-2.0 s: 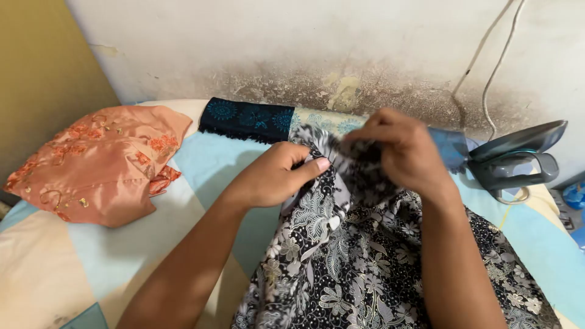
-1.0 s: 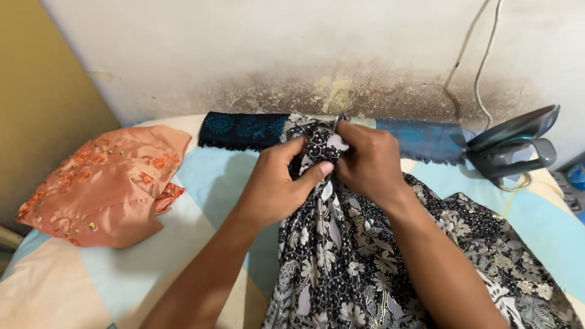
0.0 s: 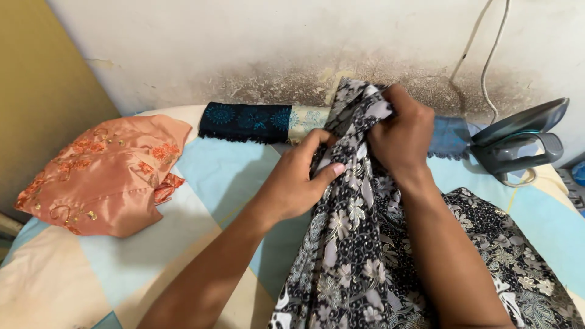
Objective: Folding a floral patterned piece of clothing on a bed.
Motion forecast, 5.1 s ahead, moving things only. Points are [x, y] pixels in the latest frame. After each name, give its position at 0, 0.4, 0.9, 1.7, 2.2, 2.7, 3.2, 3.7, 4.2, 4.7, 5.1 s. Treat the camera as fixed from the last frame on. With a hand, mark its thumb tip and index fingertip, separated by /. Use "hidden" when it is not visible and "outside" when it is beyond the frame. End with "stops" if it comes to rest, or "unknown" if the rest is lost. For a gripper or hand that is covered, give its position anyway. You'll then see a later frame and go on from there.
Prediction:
black and white floral garment: [366, 233] [380, 228] [370, 224] [350, 234] [359, 230] [346, 249] [341, 251] [323, 237] [306, 230] [335, 277] [285, 256]
left hand: [342, 167]/[332, 142] [358, 199]/[349, 175] [334, 162]/[337, 149] [321, 153]/[308, 117] [302, 153]/[296, 127] [308, 175]/[303, 110] [289, 134]/[297, 127] [135, 73]/[131, 66] [92, 71]/[75, 58] [316, 161]/[327, 145] [195, 93]/[204, 88]
right hand: [385, 113]/[383, 101] [418, 106]/[418, 92] [396, 114]/[396, 106] [329, 160]/[320, 139] [346, 166]/[365, 146] [363, 141]/[348, 109] [321, 169]/[329, 122] [346, 176]/[339, 159] [420, 175]/[410, 158] [346, 179]/[345, 149] [357, 302]/[344, 275]

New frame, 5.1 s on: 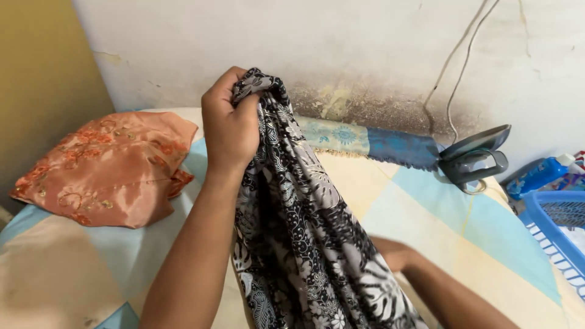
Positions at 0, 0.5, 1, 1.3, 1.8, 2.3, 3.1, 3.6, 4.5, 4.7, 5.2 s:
black and white floral garment: [306, 233] [299, 235] [333, 244] [354, 234] [425, 194] [359, 162] [351, 236] [348, 225] [347, 199] [348, 215] [346, 231]
left hand: [254, 92]/[262, 89] [271, 96]/[274, 96] [353, 140]/[344, 124] [331, 162]/[336, 136] [368, 243]/[378, 145] [285, 66]/[279, 41] [365, 142]/[348, 128] [336, 171]/[329, 150] [236, 113]/[238, 106] [265, 115]/[273, 106] [337, 167]/[337, 157]
right hand: [357, 277]/[342, 258] [328, 266]/[320, 247] [370, 205]/[370, 185] [413, 186]/[415, 156] [512, 68]/[502, 44] [430, 73]/[439, 51] [364, 163]/[367, 132] [364, 171]/[370, 165] [490, 141]/[486, 133] [459, 138]/[456, 122] [365, 167]/[371, 166]

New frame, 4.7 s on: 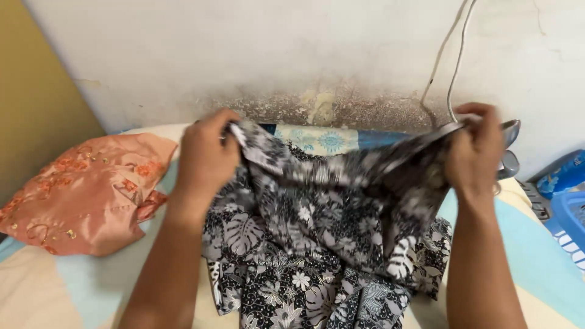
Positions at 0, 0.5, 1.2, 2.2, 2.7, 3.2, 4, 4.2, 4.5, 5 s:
black and white floral garment: [329, 233] [323, 254] [327, 238] [320, 247] [322, 240] [317, 242] [314, 243] [311, 246] [311, 250] [308, 241]
left hand: [227, 127]/[236, 117] [310, 180]/[310, 169] [270, 134]/[267, 129] [292, 163]/[303, 147] [295, 146]/[291, 150] [293, 151]/[296, 145] [300, 152]/[294, 145] [302, 153]/[294, 151] [307, 155]/[295, 158] [312, 159]/[297, 161]
right hand: [465, 134]/[461, 116] [346, 177]/[355, 175] [390, 153]/[408, 153] [375, 164]/[371, 150] [381, 156]/[394, 165] [373, 159]/[383, 161] [370, 165]/[375, 163] [370, 166]/[366, 163] [371, 175]/[368, 173] [331, 177]/[339, 144]

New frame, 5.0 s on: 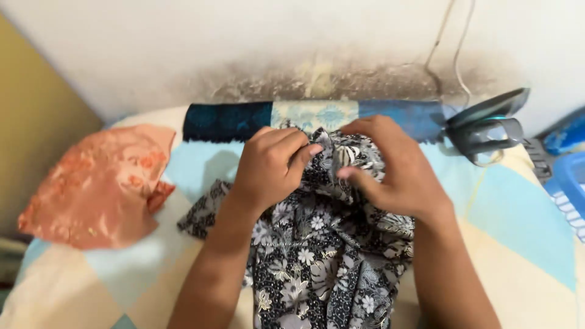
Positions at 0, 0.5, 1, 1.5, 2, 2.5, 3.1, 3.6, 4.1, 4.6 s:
black and white floral garment: [320, 233] [332, 223] [339, 226] [343, 230] [345, 221] [352, 220] [338, 233] [332, 231] [339, 226] [340, 219]
left hand: [320, 147]/[304, 149] [329, 148]/[320, 147] [343, 166]/[332, 147] [343, 192]/[332, 183] [318, 191]/[313, 186] [293, 166]/[281, 159] [309, 181]/[309, 158] [325, 189]/[308, 171] [314, 163]/[303, 161] [273, 148]/[279, 149]
right hand: [341, 166]/[349, 131] [336, 157]/[343, 143] [364, 140]/[370, 133] [380, 136]/[379, 129] [546, 92]/[536, 104] [550, 87]/[547, 97] [333, 188]/[339, 155] [359, 169]/[364, 156] [394, 154]/[404, 148] [425, 146]/[439, 141]

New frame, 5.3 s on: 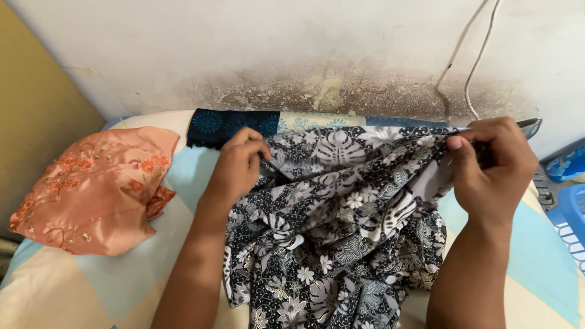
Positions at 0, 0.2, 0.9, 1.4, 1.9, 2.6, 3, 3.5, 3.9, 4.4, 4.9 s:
black and white floral garment: [334, 224] [337, 222] [340, 217] [327, 236] [337, 243] [338, 250] [332, 235] [327, 245] [326, 249] [327, 249] [330, 243]
left hand: [254, 155]/[265, 155] [252, 158]/[265, 162] [247, 155]/[260, 159] [269, 168]/[272, 167] [268, 162]/[275, 166] [296, 188]/[294, 174] [272, 174]/[272, 157] [293, 179]/[287, 170] [311, 208]/[310, 196] [282, 191]/[295, 178] [274, 169]/[274, 161]
right hand: [448, 135]/[462, 141] [465, 124]/[474, 137] [513, 115]/[519, 122] [388, 143]/[404, 126] [297, 207]/[292, 200] [341, 169]/[352, 171] [408, 139]/[415, 148] [351, 171]/[359, 138] [327, 205]/[335, 192] [346, 193]/[348, 181] [379, 178]/[373, 165]

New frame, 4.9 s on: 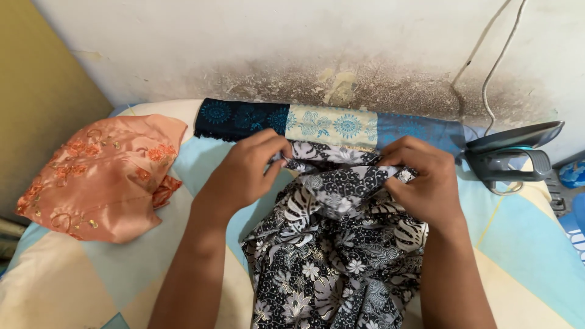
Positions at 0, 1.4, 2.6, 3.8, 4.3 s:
left hand: [284, 164]/[284, 156] [329, 192]/[335, 174] [317, 172]/[309, 159] [311, 166]/[303, 132] [270, 142]/[261, 122]
right hand: [391, 177]/[386, 163] [344, 187]/[343, 180] [355, 179]/[356, 170] [366, 177]/[383, 172] [358, 203]/[380, 189]

